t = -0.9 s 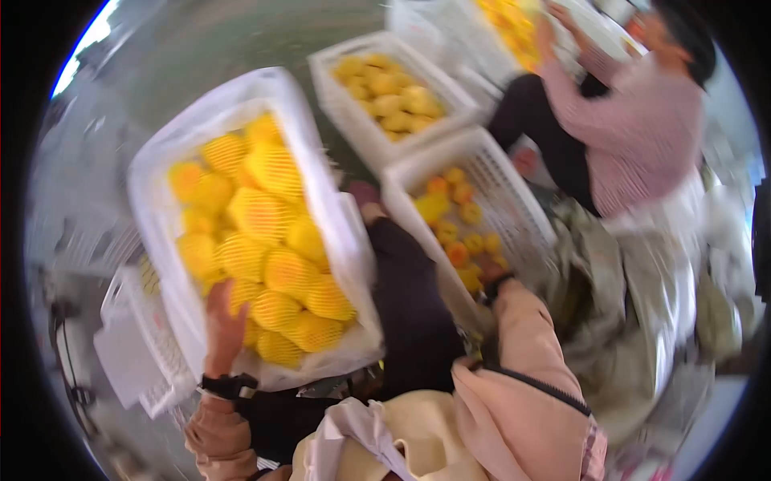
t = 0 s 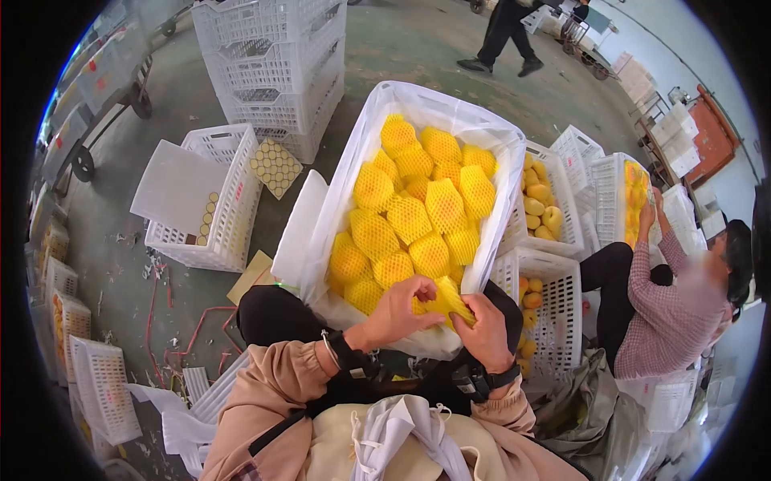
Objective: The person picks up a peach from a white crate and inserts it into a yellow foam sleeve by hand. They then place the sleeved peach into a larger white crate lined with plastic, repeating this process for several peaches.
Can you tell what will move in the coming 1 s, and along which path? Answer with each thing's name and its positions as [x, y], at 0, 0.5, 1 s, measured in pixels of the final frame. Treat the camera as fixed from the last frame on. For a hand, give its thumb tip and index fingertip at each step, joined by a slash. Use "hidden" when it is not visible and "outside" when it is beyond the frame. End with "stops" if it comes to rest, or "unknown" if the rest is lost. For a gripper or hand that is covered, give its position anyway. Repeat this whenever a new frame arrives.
yellow foam net sleeve: [447, 301] [454, 339] [454, 330]
left hand: [442, 318]/[435, 293] [434, 327]/[449, 327] [433, 337]/[446, 324]
right hand: [456, 316]/[463, 301] [456, 317]/[441, 306] [449, 307]/[439, 302]

